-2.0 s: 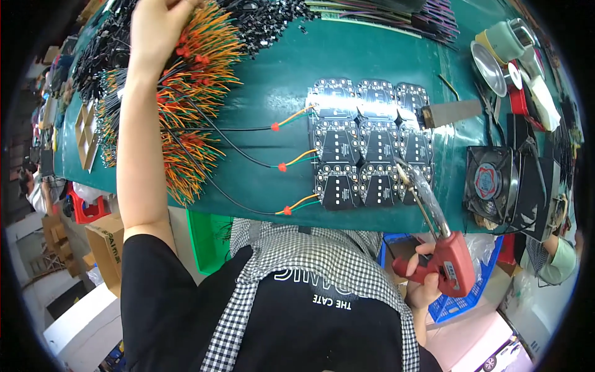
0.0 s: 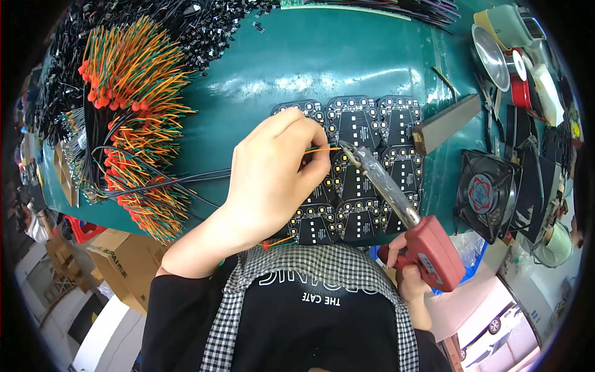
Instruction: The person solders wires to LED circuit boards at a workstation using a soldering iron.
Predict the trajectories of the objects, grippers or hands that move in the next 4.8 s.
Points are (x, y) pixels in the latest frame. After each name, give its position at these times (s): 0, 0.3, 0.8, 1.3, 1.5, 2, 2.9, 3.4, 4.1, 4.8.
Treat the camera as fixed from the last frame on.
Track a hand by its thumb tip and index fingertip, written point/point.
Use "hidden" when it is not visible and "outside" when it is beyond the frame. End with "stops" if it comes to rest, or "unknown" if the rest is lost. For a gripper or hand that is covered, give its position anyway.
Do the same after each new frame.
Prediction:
red soldering gun: (424, 236) (423, 236) (416, 240) (433, 235) (433, 234) (426, 232) (431, 231) (446, 225) (448, 231) (440, 234)
black cable with red plug: (205, 175) (207, 173) (208, 172) (204, 173) (202, 174) (202, 179) (203, 180) (224, 174) stops
black cable with red plug: hidden hidden hidden hidden hidden hidden hidden hidden (211, 140) (232, 139)
left hand: (317, 152)/(315, 145) (315, 152)/(312, 146) (318, 153)/(313, 148) (320, 150)/(317, 143) (319, 136)/(317, 130) (312, 140)/(315, 130) (313, 138)/(310, 138) (154, 69)/(142, 49) (344, 144)/(346, 133) (357, 138)/(356, 133)
right hand: (399, 275)/(406, 224) (397, 272)/(407, 222) (383, 270)/(400, 231) (409, 273)/(407, 221) (410, 271)/(407, 218) (402, 269)/(403, 221) (407, 267)/(407, 216) (429, 261)/(421, 219) (426, 269)/(429, 217) (422, 266)/(420, 223)

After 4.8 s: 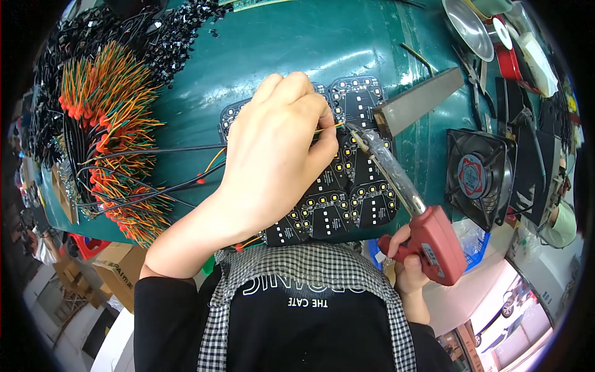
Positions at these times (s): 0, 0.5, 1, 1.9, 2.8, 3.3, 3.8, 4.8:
red soldering gun: (429, 226) (434, 232) (420, 232) (431, 227) (425, 220) (454, 217) (446, 236) (400, 258)
black cable with red plug: (191, 148) (190, 148) (190, 148) (190, 148) (193, 151) (210, 161) stops
black cable with red plug: hidden hidden hidden hidden hidden hidden (96, 176) (180, 185)
right hand: (408, 262)/(407, 214) (400, 263)/(405, 227) (386, 260)/(401, 228) (406, 265)/(407, 213) (390, 251)/(401, 218) (433, 253)/(439, 209) (422, 274)/(419, 223) (370, 291)/(383, 244)

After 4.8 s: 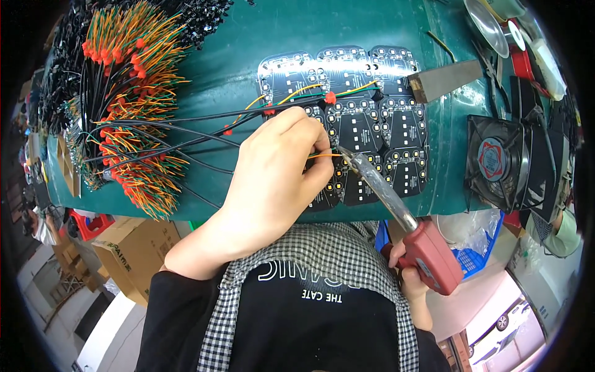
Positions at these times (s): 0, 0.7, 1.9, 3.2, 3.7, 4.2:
red soldering gun: (422, 240) (443, 242) (456, 225) (450, 237) (445, 236) (458, 235)
black cable with red plug: (205, 135) (206, 135) (212, 124) (230, 142) stops
left hand: (320, 157)/(315, 152) (320, 153)/(317, 146) (324, 142)/(318, 132) (367, 147)/(365, 142) (365, 145)/(363, 141) (365, 138)/(367, 131)
right hand: (392, 273)/(403, 227) (418, 283)/(414, 228) (439, 261)/(433, 221) (428, 277)/(426, 231) (419, 271)/(424, 228) (437, 275)/(433, 223)

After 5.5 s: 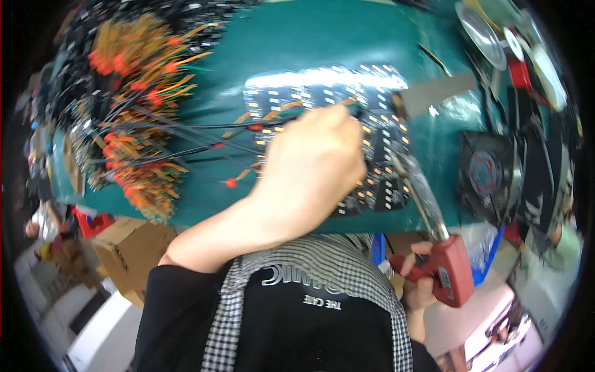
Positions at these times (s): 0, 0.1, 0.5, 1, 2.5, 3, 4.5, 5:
red soldering gun: (448, 253) (456, 254) (458, 226) hidden (418, 282) (411, 274) (420, 275) (410, 273)
black cable with red plug: (237, 146) (255, 142) stops
black cable with red plug: hidden hidden (184, 57) (228, 70) (210, 186) (210, 187) (208, 170) (208, 184)
left hand: (348, 154)/(347, 147) (358, 158)/(351, 150) (190, 71)/(186, 48) (239, 68)/(234, 63) (316, 206)/(316, 202) (317, 207)/(312, 202) (309, 195)/(316, 183) (311, 202)/(307, 201)
right hand: (422, 286)/(418, 239) (428, 286)/(427, 245) (443, 260)/(442, 223) (345, 134)/(328, 98) (392, 311)/(396, 271) (382, 303)/(393, 260) (391, 309)/(399, 263) (381, 301)/(389, 262)

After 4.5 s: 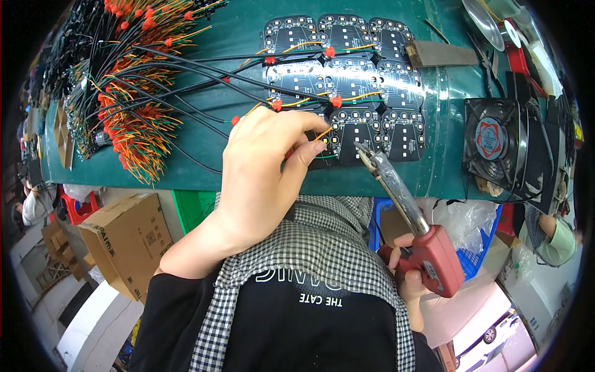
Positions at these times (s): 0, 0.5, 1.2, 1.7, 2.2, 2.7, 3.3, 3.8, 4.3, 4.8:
red soldering gun: (431, 244) (420, 243) (445, 245) (454, 230) (454, 239) (452, 250) (435, 243) (439, 242) (436, 244) (425, 247)
black cable with red plug: (200, 121) (199, 140) (197, 140) (219, 151) stops
black cable with red plug: hidden hidden hidden (174, 42) outside (244, 108) (250, 109) stops
left hand: (313, 146)/(321, 130) (314, 156)/(311, 153) (311, 153)/(307, 149) (177, 38)/(175, 23) outside (360, 148)/(367, 140) (359, 148)/(360, 140) stops
right hand: (403, 281)/(406, 234) (392, 274)/(395, 234) (413, 283)/(410, 235) (437, 265)/(431, 226) (433, 271)/(431, 226) (432, 279)/(434, 231) (421, 272)/(410, 238) (414, 274)/(417, 232) (413, 274)/(415, 229) (389, 274)/(410, 234)

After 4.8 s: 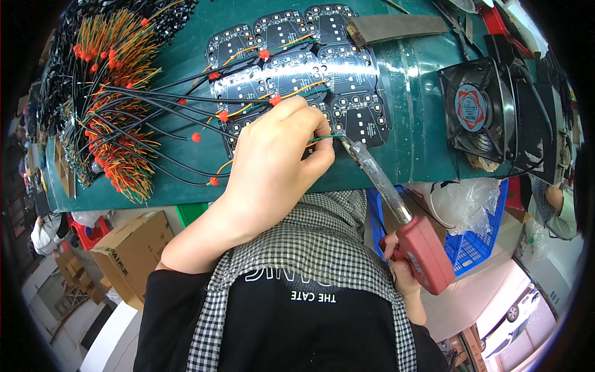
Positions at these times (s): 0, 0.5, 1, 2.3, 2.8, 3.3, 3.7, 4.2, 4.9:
red soldering gun: (416, 235) (433, 239) (426, 239) (450, 228) (462, 220) (469, 172) (463, 150) (473, 82) (451, 24)
black LED circuit board panel: (297, 79) (297, 79) (297, 79) (297, 79) (297, 79) (297, 79) (283, 78) (274, 65) (228, 5)
black cable with red plug: (176, 102) (176, 102) (176, 102) (176, 102) (176, 102) (176, 102) (185, 77) (176, 46) (115, 14)
black cable with red plug: (194, 78) (194, 78) (194, 78) (194, 78) (194, 78) (194, 78) (204, 71) (194, 40) (136, 9)
black cable with red plug: (179, 104) (179, 104) (179, 104) (179, 104) (179, 104) (179, 104) (193, 102) (179, 74) (131, 36)
black cable with red plug: (210, 100) (210, 100) (210, 100) (210, 100) (210, 100) (210, 100) (210, 96) (197, 67) (140, 21)
black cable with red plug: (185, 166) (185, 166) (185, 166) (185, 166) (185, 166) (185, 166) (181, 170) (162, 142) (112, 103)
black cable with red plug: (205, 125) (206, 125) (207, 125) (226, 150) (226, 150) (226, 150) (192, 152) (184, 116) (130, 54)
left hand: (317, 140)/(318, 132) (319, 142)/(318, 133) (327, 149)/(323, 145) (307, 159)/(316, 111) (203, 169)/(194, 85) (219, 167)/(213, 99) (165, 102)/(166, 75) (165, 73)/(162, 48) (118, 52)/(107, 26)
right hand: (380, 267)/(400, 223) (405, 285)/(408, 229) (400, 274)/(402, 225) (430, 264)/(432, 213) (446, 254)/(449, 208) (479, 197)/(457, 147) (480, 182)/(447, 121) (486, 103)/(454, 65) (475, 44)/(434, 7)

